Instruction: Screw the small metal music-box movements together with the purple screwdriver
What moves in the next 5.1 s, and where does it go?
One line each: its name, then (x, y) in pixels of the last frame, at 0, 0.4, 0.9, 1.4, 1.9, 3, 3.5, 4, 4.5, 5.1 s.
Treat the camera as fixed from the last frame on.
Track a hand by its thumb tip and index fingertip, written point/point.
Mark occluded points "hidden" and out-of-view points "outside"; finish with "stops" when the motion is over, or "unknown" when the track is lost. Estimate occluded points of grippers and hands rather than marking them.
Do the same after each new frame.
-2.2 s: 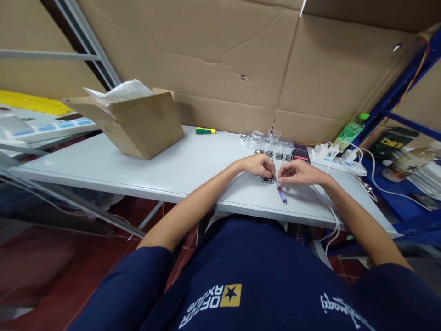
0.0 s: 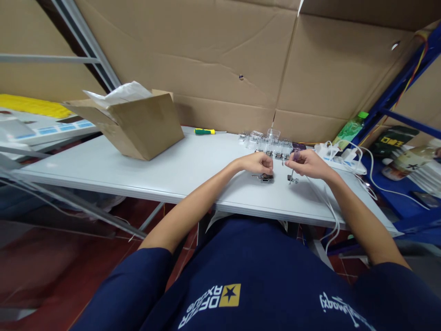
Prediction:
purple screwdriver: (295, 162) (293, 159) (293, 159) (290, 156) (288, 153) (288, 150) (286, 152) (283, 156) (281, 159) (279, 159)
left hand: (272, 175)/(271, 174) (275, 180)/(279, 178) (274, 178)/(277, 176) (274, 175)/(276, 175) (272, 173)/(274, 172) (276, 173)/(277, 170) (276, 173)/(276, 172) (268, 174)/(275, 175) stops
right hand: (286, 164)/(294, 170) (283, 161)/(287, 165) (284, 159)/(287, 163) (282, 159)/(288, 141) (284, 158)/(292, 134) (285, 156)/(297, 130) (283, 158)/(293, 133) (279, 162)/(285, 139) (279, 165)/(283, 142) (277, 166)/(280, 143)

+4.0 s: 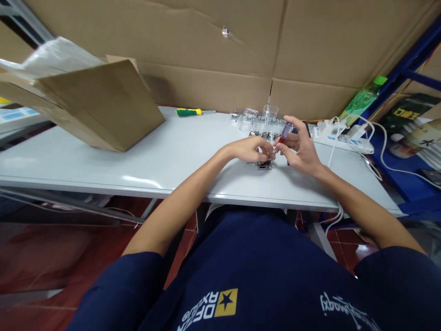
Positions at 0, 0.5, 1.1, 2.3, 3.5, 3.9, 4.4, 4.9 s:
purple screwdriver: (282, 140) (280, 143) (277, 143) (279, 147) stops
right hand: (278, 146)/(285, 117) (277, 150)/(282, 122) (275, 152)/(279, 123) (277, 150)/(277, 125) (277, 150)/(278, 126) (278, 151)/(278, 125) (278, 152)/(276, 126) (279, 153)/(276, 129)

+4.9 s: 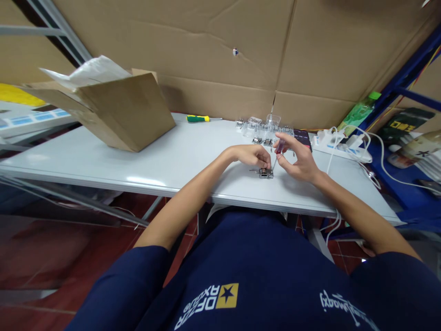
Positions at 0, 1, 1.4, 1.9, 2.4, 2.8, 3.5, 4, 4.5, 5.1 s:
left hand: (265, 170)/(270, 171) (265, 180)/(272, 172) stops

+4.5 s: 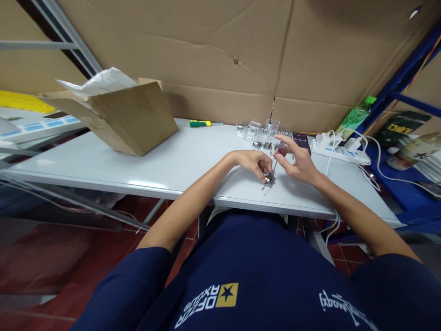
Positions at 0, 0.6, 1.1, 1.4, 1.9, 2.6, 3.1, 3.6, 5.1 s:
purple screwdriver: (279, 155) (280, 157) (281, 155) (282, 155) (282, 154) (283, 154) (282, 152) (283, 151) (294, 152)
metal music-box movement with crank: (269, 179) (268, 177) (267, 174) (268, 169) stops
left hand: (265, 183)/(271, 175) (263, 182)/(272, 175) (272, 177)/(269, 175) stops
right hand: (278, 157)/(275, 138) (277, 158)/(275, 144) (279, 159)/(274, 144) (280, 159)/(275, 147) (280, 157)/(277, 142) (282, 157)/(276, 145) (281, 156)/(276, 137) (280, 155)/(277, 134) (291, 155)/(285, 146)

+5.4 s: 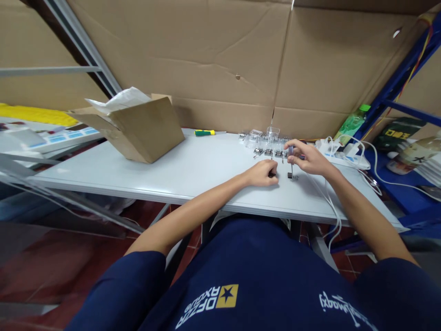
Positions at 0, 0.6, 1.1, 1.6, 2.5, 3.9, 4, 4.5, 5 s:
purple screwdriver: (291, 156) (287, 157) (288, 155) (286, 154) (285, 155) (282, 157) stops
left hand: (275, 180)/(273, 176) (277, 181)/(280, 177) (278, 179)/(281, 178) (278, 176)/(279, 177) (278, 174)/(281, 177) (277, 182)/(279, 179) (277, 182)/(280, 179) (276, 182)/(281, 180) (265, 182)/(281, 180)
right hand: (290, 160)/(285, 151) (287, 156)/(285, 144) (286, 155)/(285, 144) (282, 155)/(283, 141) (281, 156)/(281, 143) (279, 159)/(277, 142) stops

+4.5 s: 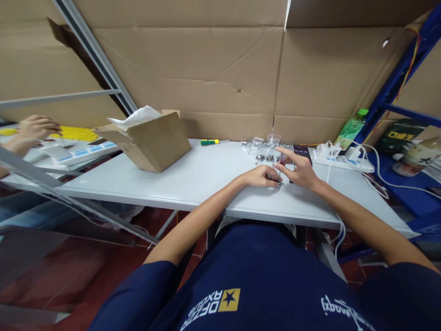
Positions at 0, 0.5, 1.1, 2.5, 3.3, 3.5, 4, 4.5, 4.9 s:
metal music-box movement with crank: (275, 180) (274, 182) (277, 186) (278, 188) stops
left hand: (278, 187)/(283, 185) (267, 187)/(283, 185) (275, 189)/(281, 185) (280, 192)/(277, 186) (282, 195)/(276, 187) stops

